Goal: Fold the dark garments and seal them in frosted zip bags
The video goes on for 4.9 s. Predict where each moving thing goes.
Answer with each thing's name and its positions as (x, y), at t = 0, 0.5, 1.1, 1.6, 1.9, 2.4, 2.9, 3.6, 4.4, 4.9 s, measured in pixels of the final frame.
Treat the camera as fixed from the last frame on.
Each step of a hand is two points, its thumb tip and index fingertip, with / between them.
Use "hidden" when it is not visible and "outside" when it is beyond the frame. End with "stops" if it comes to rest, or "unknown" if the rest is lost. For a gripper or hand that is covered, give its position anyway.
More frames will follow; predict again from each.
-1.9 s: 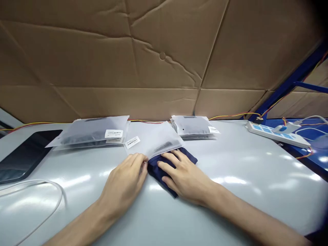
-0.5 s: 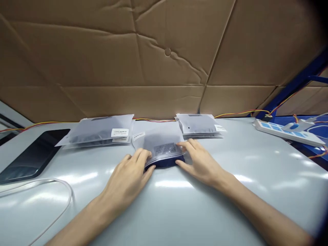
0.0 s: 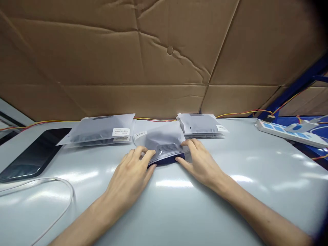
frosted zip bag with barcode label: (160, 143) (162, 149) (164, 156) (164, 151) (165, 149) (164, 153) (161, 160) (145, 185) (147, 192) (147, 190)
folded navy garment: (164, 149) (165, 147) (168, 151) (167, 149) (167, 148) (166, 150) (165, 155) (151, 179) (153, 179) (148, 184)
left hand: (150, 162)/(154, 154) (147, 166)/(158, 160) (153, 186)/(167, 175) (165, 178)/(164, 179) (163, 173)/(163, 177) (162, 177)/(165, 185) (158, 184)/(163, 192) (167, 196)/(176, 173) (163, 160)/(166, 154) (148, 147)/(147, 150)
right hand: (179, 157)/(180, 146) (183, 155)/(182, 147) (197, 148)/(185, 144) (173, 182)/(168, 175) (175, 171)/(168, 170) (175, 173)/(175, 179) (196, 146)/(196, 152) (180, 155)/(178, 156) (214, 138)/(214, 126) (213, 140)/(208, 134)

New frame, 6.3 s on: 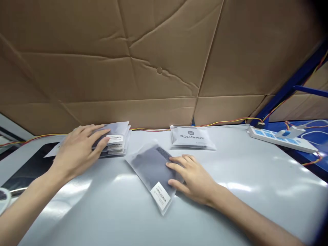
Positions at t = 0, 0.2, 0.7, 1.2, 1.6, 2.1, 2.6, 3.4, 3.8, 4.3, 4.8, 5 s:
frosted zip bag with barcode label: (156, 172) (152, 183) (157, 202) (159, 201) (160, 202) (163, 202) (162, 203) (151, 189) (151, 189) (158, 196) (162, 197) (162, 197)
navy balaclava garment: (155, 168) (153, 176) (158, 193) (161, 197) (161, 199) (164, 198) (164, 196) (150, 177) (150, 177) (158, 185) (162, 186) (164, 186)
left hand: (110, 138)/(110, 131) (141, 159)/(146, 147) (160, 204)/(169, 176) (163, 220)/(176, 184) (163, 219)/(181, 185) (166, 215)/(182, 190) (171, 211)/(181, 187) (160, 178)/(162, 165) (158, 178)/(161, 165) (168, 203)/(171, 173) (171, 209)/(175, 175) (170, 204)/(173, 173)
right hand: (170, 182)/(166, 165) (170, 192)/(164, 177) (181, 164)/(179, 160) (180, 163)/(180, 164) (179, 163)/(178, 162) (179, 163)/(178, 164) (180, 164)/(181, 168) (183, 189)/(183, 193) (185, 195)/(186, 197) (178, 174)/(176, 173) (174, 182)/(173, 178) (177, 180)/(177, 179)

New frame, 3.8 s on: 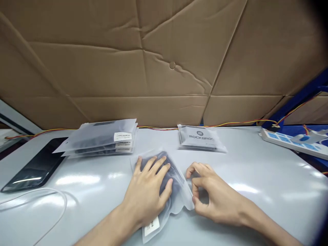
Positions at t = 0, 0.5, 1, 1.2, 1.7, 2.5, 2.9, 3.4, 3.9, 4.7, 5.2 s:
frosted zip bag with barcode label: (161, 192) (170, 199) (174, 200) (174, 199) (168, 196) (153, 190) (134, 200) stops
navy balaclava garment: (160, 179) (168, 188) (173, 190) (174, 190) (201, 180) (205, 173) (206, 173) (195, 179) (189, 188) (195, 177) (197, 174)
left hand: (168, 179)/(170, 166) (180, 208)/(182, 175) (183, 214)/(186, 178) (182, 209)/(185, 176) (177, 199)/(177, 168) (154, 191)/(172, 175) (160, 185)/(160, 180) (158, 183)/(158, 182) (172, 203)/(177, 187) (176, 189)/(176, 177) (174, 176)/(176, 161)
right hand: (197, 200)/(199, 203) (189, 177)/(186, 175) (184, 185)/(183, 180) (187, 182)/(187, 182) (208, 165)/(213, 169) (199, 161)/(205, 159) (193, 167)/(197, 168) (184, 172)/(185, 174) (196, 163)/(197, 168) (209, 165)/(210, 163) (213, 163)/(213, 163)

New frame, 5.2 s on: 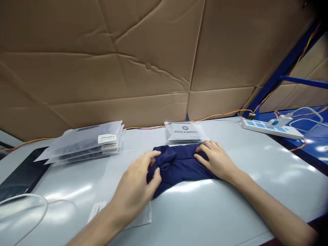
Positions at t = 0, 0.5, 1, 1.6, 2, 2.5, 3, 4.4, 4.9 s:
navy balaclava garment: (182, 165) (171, 167) (169, 167) (171, 166) (171, 168) (175, 179) (175, 178) (178, 182) (177, 192)
left hand: (155, 168)/(158, 155) (129, 172)/(129, 156) (137, 166)/(139, 161) (138, 166)/(140, 160) (139, 167)/(140, 166) (134, 173)/(130, 191) (137, 166)/(139, 151) (149, 162)/(145, 163) (161, 169)/(160, 167)
right hand: (196, 154)/(197, 154) (199, 155)/(198, 153) (202, 158)/(198, 154) (204, 158)/(203, 159) (208, 156)/(207, 156) (211, 154)/(209, 157) (205, 155)/(204, 151) (210, 156)/(208, 157) (210, 159)/(210, 161)

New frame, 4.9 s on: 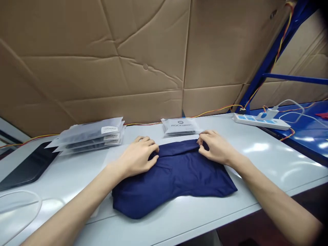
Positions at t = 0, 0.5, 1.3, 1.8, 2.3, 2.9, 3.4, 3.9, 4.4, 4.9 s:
navy balaclava garment: (172, 174) (171, 177) (172, 178) (173, 177) (172, 179) (171, 179) (170, 183) (170, 171) (171, 165) (171, 165)
left hand: (157, 155)/(157, 154) (149, 137)/(148, 135) (151, 148)/(152, 146) (151, 149)/(152, 147) (150, 145)/(149, 146) (150, 144)/(150, 143) (152, 144)/(152, 144) (155, 154)/(156, 153) (154, 151)/(155, 149) (154, 150)/(154, 149)
right hand: (202, 147)/(202, 148) (199, 126)/(196, 125) (194, 140)/(192, 141) (194, 140)/(193, 141) (194, 139)/(193, 139) (198, 137)/(197, 136) (202, 138)/(201, 140) (196, 137)/(198, 141) (196, 139)/(196, 141) (196, 139)/(195, 141)

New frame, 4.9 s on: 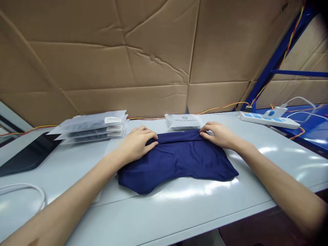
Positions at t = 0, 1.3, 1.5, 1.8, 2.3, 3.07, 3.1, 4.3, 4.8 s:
navy balaclava garment: (176, 158) (171, 147) (171, 148) (171, 148) (170, 148) (169, 148) (169, 148) (189, 146) (190, 145)
left hand: (158, 142)/(158, 141) (140, 138)/(140, 138) (145, 143)/(144, 143) (144, 143)/(143, 143) (132, 138)/(131, 139) (134, 138)/(128, 139) (134, 138)/(128, 139) (186, 147)/(176, 133) (191, 149)/(172, 134)
right hand: (202, 133)/(200, 135) (206, 133)/(203, 132) (199, 135)/(199, 137) (201, 136)/(201, 138) (202, 132)/(203, 132) (202, 132)/(206, 130) (202, 132)/(206, 130) (202, 132)/(203, 126) (203, 131)/(203, 126)

